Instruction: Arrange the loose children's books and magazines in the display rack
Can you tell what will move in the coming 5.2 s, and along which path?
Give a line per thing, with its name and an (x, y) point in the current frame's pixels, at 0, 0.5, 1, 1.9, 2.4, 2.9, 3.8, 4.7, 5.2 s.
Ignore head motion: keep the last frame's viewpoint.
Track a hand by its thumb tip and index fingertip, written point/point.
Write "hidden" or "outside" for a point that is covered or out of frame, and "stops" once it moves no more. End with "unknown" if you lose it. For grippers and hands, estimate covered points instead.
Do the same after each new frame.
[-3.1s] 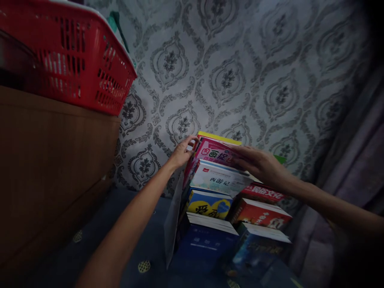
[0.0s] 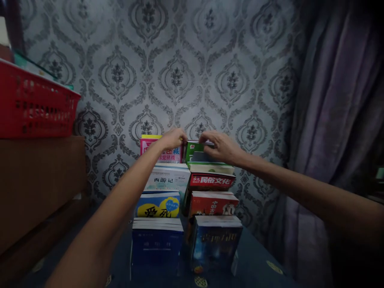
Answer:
left hand: (179, 143)/(184, 147) (183, 146)/(182, 149) (181, 146)/(184, 148) (178, 145)/(187, 146) (185, 145)/(191, 140) unknown
right hand: (205, 148)/(200, 148) (202, 147)/(189, 143) (199, 149)/(189, 150) (202, 150)/(197, 150) (199, 150)/(194, 144) (209, 153)/(209, 154) (228, 149)/(228, 149) (216, 149)/(217, 151) (235, 161)/(231, 163)

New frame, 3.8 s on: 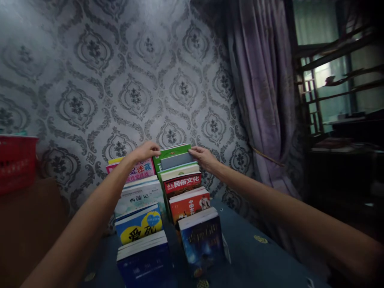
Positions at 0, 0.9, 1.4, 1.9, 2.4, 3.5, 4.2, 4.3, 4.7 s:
left hand: (161, 154)/(157, 156) (161, 154)/(163, 147) (163, 176)/(162, 178) (161, 178)/(169, 180) (166, 175)/(165, 181) (169, 176)/(170, 180) (166, 173)/(168, 177) (166, 172)/(168, 175) (170, 177)/(172, 182)
right hand: (187, 152)/(190, 150) (181, 153)/(183, 154) (195, 160)/(194, 162) (197, 166)/(199, 168) (196, 166)/(199, 164) (193, 186)/(197, 187) (194, 184)/(199, 172) (196, 185)/(201, 175) (195, 181)/(198, 170)

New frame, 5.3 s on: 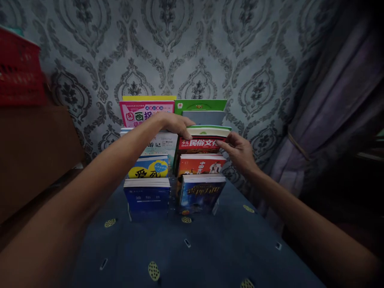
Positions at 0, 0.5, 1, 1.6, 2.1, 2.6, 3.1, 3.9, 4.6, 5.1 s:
left hand: (191, 141)/(197, 138) (188, 160)/(197, 159) (195, 196)/(189, 170) (190, 186)/(183, 163) (189, 184)/(183, 162) (190, 185)/(183, 163) (195, 188)/(184, 166) (148, 145)/(140, 129) (138, 142)/(132, 135) (133, 105)/(135, 106)
right hand: (215, 141)/(218, 139) (221, 151)/(221, 145) (222, 173)/(223, 162) (218, 165)/(216, 164) (222, 166)/(220, 171) (199, 155)/(199, 155) (199, 155)/(199, 148) (204, 151)/(203, 138) (166, 153)/(164, 134) (161, 107)/(159, 109)

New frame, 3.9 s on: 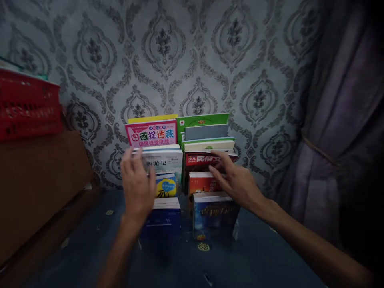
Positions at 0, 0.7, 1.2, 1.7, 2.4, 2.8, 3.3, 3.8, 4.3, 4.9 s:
left hand: (153, 166)/(144, 150) (143, 162)/(137, 155) (137, 127)/(139, 127) (136, 128)/(138, 127) (169, 115)/(169, 105) (182, 117)/(179, 122) (182, 118)/(180, 122) (182, 118)/(182, 115) (180, 140)/(178, 144) (195, 131)/(191, 127)
right hand: (211, 168)/(208, 153) (172, 172)/(168, 153) (163, 128)/(162, 129) (179, 125)/(180, 114) (205, 113)/(211, 112) (214, 114)/(215, 122) (221, 122)/(217, 129) (227, 131)/(227, 128) (229, 140)/(224, 143) (233, 140)/(228, 137)

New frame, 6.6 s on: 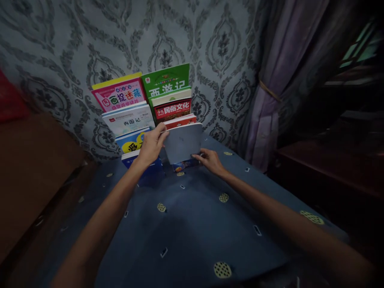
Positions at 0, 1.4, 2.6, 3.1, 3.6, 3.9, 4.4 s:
thin gray book: (182, 143) (163, 152) (193, 165) (190, 184) (188, 190) (187, 189) (190, 193)
left hand: (167, 132)/(167, 136) (141, 147)/(140, 152) (175, 174)/(178, 175) (169, 183)/(170, 183) (168, 185)/(168, 183) stops
right hand: (191, 154)/(194, 157) (184, 167)/(180, 165) unknown

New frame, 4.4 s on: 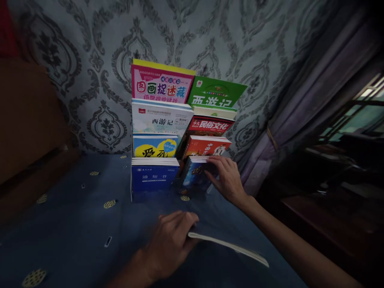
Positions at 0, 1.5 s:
thin gray book: (227, 245) (180, 172)
left hand: (204, 231)/(199, 225) (164, 184)/(170, 188)
right hand: (205, 169)/(205, 161) (208, 174)/(205, 171)

